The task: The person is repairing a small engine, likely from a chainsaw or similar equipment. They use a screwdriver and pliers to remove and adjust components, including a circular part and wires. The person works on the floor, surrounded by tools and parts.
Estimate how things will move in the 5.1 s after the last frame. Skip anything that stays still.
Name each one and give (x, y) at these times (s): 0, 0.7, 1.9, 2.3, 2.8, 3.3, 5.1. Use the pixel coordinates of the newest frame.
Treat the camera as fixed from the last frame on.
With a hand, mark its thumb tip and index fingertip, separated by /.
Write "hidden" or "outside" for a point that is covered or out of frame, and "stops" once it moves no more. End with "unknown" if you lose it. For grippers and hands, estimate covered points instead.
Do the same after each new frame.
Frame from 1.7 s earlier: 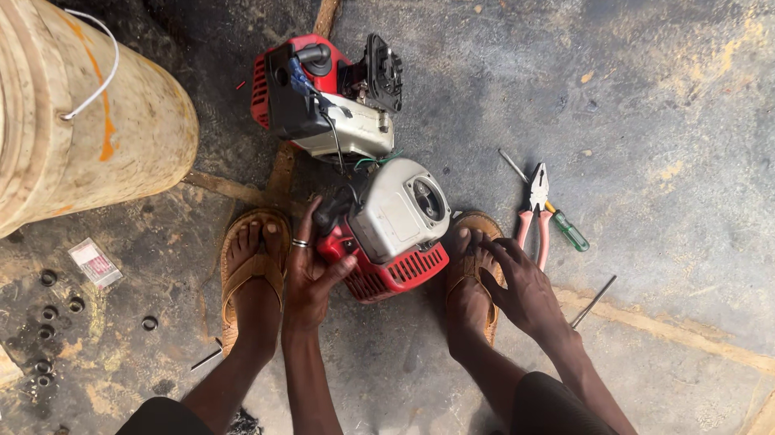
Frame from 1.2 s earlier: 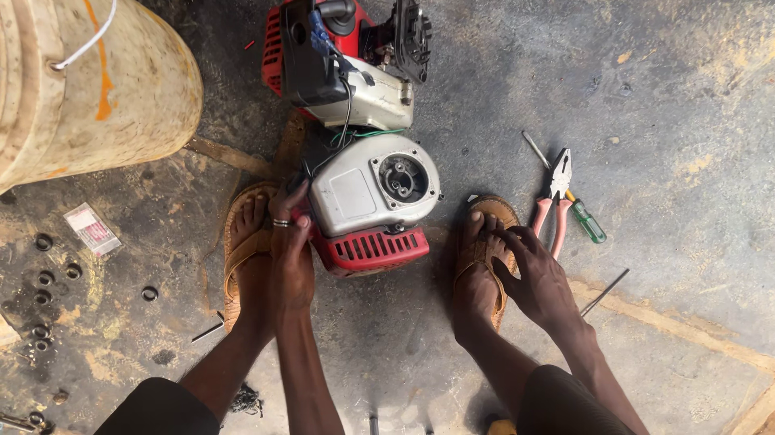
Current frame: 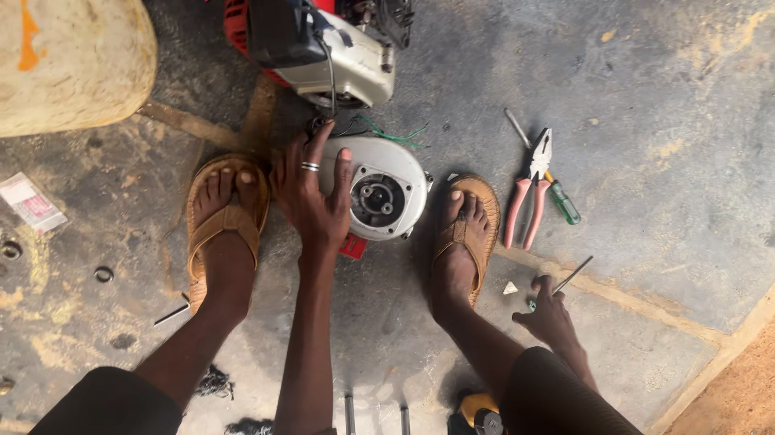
small engine with round silver cover and red vented shroud: (363, 191) (369, 192) (360, 190) (373, 187) (378, 183) (382, 177) (400, 187)
teal T-handle hex key: (547, 294) (576, 253) (413, 248) (351, 273) (310, 301) (315, 305) (325, 338)
left hand: (345, 155)/(331, 128) (374, 159)/(371, 137) (320, 141)/(353, 132) (353, 128)/(360, 141) (381, 133)/(372, 117) (397, 133)/(373, 113) (430, 138)/(411, 133)
right hand: (543, 288)/(552, 283) (570, 249)/(571, 241) (466, 237)/(476, 227) (420, 270)/(422, 255) (410, 236)/(412, 232) (434, 245)/(428, 246) (479, 275)/(471, 268)

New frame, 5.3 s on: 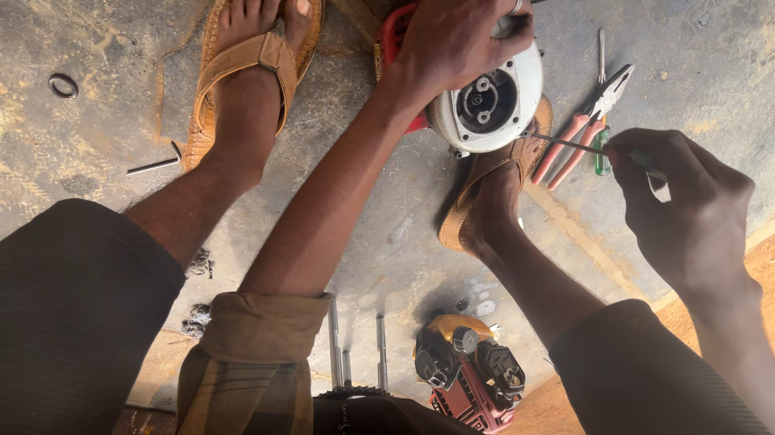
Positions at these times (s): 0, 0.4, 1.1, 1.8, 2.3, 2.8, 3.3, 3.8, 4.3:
small engine with round silver cover and red vented shroud: (470, 80) (470, 82) (459, 83) (460, 78) (458, 71) (463, 70) (459, 90) (466, 107) (466, 97)
teal T-handle hex key: (605, 152) (610, 153) (551, 136) (541, 143) (533, 148) (540, 150) (500, 190) (557, 214) (555, 216)
left hand: (530, 31)/(517, 16) (529, 32)/(518, 22) (514, 32)/(508, 16) (529, 81)/(522, 18) (513, 87)/(514, 31) (519, 80)/(514, 30) (508, 119)/(516, 83) (515, 115)/(524, 73) (514, 104)/(527, 64)
right hand: (615, 153)/(621, 145) (612, 149)/(620, 141) (555, 183)/(565, 135) (538, 156)/(545, 143) (531, 164)/(538, 156) (546, 169)/(552, 164) (486, 236)/(515, 229) (531, 245)/(557, 171) (558, 245)/(537, 248)

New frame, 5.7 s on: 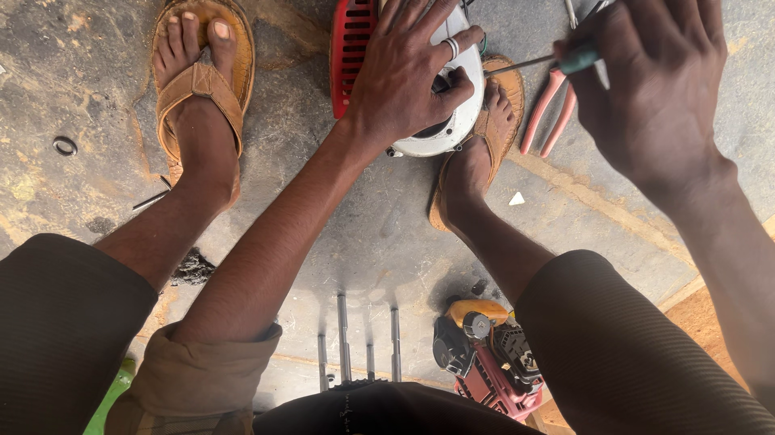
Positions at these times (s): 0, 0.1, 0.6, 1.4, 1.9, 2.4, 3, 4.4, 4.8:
teal T-handle hex key: (557, 58) (541, 68) (528, 72) (546, 73) (545, 61) (549, 52) (555, 50) (509, 101) (492, 139)
left hand: (462, 76)/(469, 31) (463, 78)/(470, 22) (474, 76)/(466, 18) (479, 53)/(468, 7) (479, 50)/(471, 3) (479, 49)/(466, 3) (476, 45)/outside (476, 103)/(485, 59) (460, 132)/(481, 100)
right hand: (569, 53)/(595, 59) (553, 65)/(572, 59) (504, 73)/(542, 62) (571, 47)/(645, 14) (558, 45)/(613, 0) (545, 47)/outside (541, 30)/outside (533, 110)/(542, 110) (507, 170)/(520, 163)

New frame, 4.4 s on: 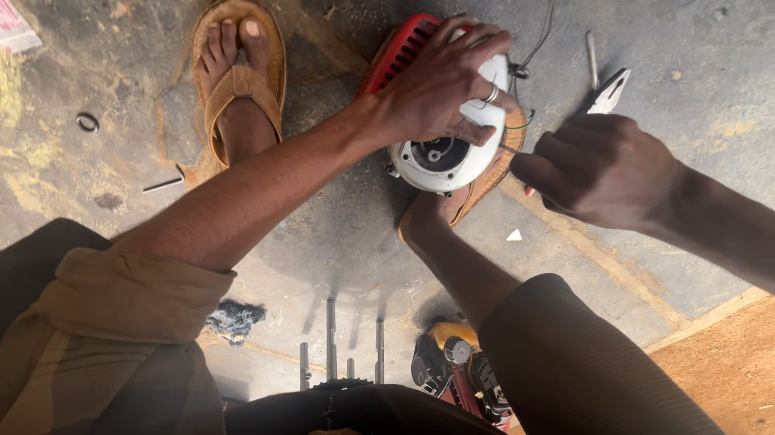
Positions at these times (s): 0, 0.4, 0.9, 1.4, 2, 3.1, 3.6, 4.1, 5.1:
small engine with round silver cover and red vented shroud: (443, 111) (436, 123) (433, 122) (434, 120) (427, 114) stops
teal T-handle hex key: (521, 153) (500, 186) (531, 217) (527, 210) (529, 193) (518, 155) (507, 147) (516, 141) (524, 153)
left hand: (490, 146)/(505, 106) (470, 171)/(495, 144) (464, 169)/(491, 138) (482, 159)/(508, 120) (511, 167)/(524, 168) (519, 171)/(509, 153) (497, 154)/(510, 150) (494, 152)/(515, 145) (519, 168)/(513, 154)
right hand: (543, 166)/(550, 169) (509, 217)/(522, 214) (517, 246)/(556, 186) (558, 235)/(530, 197) (541, 219)/(507, 202) outside outside outside/(522, 426) outside/(535, 418)

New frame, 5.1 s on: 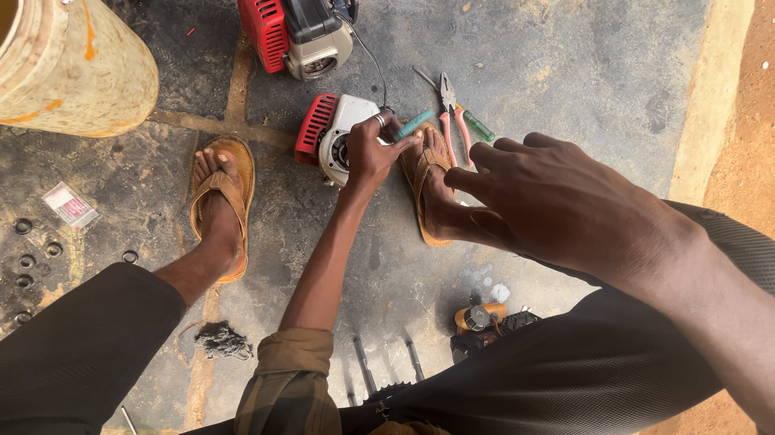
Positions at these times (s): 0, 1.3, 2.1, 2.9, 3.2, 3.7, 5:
teal T-handle hex key: (409, 127) (402, 129) (397, 132) (398, 134) (402, 135) (397, 133) (385, 159)
left hand: (413, 137)/(404, 132) (391, 144)/(392, 135) (410, 143)/(399, 124) (383, 135)/(379, 138) (400, 115)/(404, 93) (394, 113)/(391, 102) (373, 187)/(372, 117)
right hand: (448, 229)/(450, 192) (449, 201)/(427, 183) (433, 147)/(392, 153) (427, 149)/(393, 142) (426, 151)/(397, 145) (424, 140)/(398, 142) (404, 166)/(372, 139)

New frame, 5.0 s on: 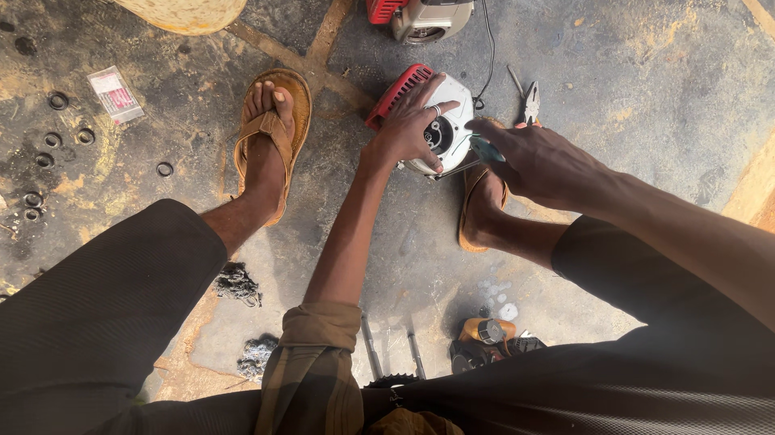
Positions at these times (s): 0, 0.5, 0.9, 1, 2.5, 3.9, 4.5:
teal T-handle hex key: (480, 155) (471, 168) (461, 174) (459, 173) (444, 172) (441, 177) (437, 162)
left hand: (435, 175)/(459, 104) (438, 169)/(457, 105) (449, 179)/(455, 163) (451, 175)/(455, 166) (451, 181)/(453, 175) (440, 188)/(439, 159) (401, 178)/(398, 158)
right hand: (496, 168)/(474, 130) (487, 183)/(455, 165) (487, 164)/(460, 167) (488, 163)/(454, 165) (523, 169)/(491, 132) (477, 186)/(448, 178) (452, 166)/(440, 152)

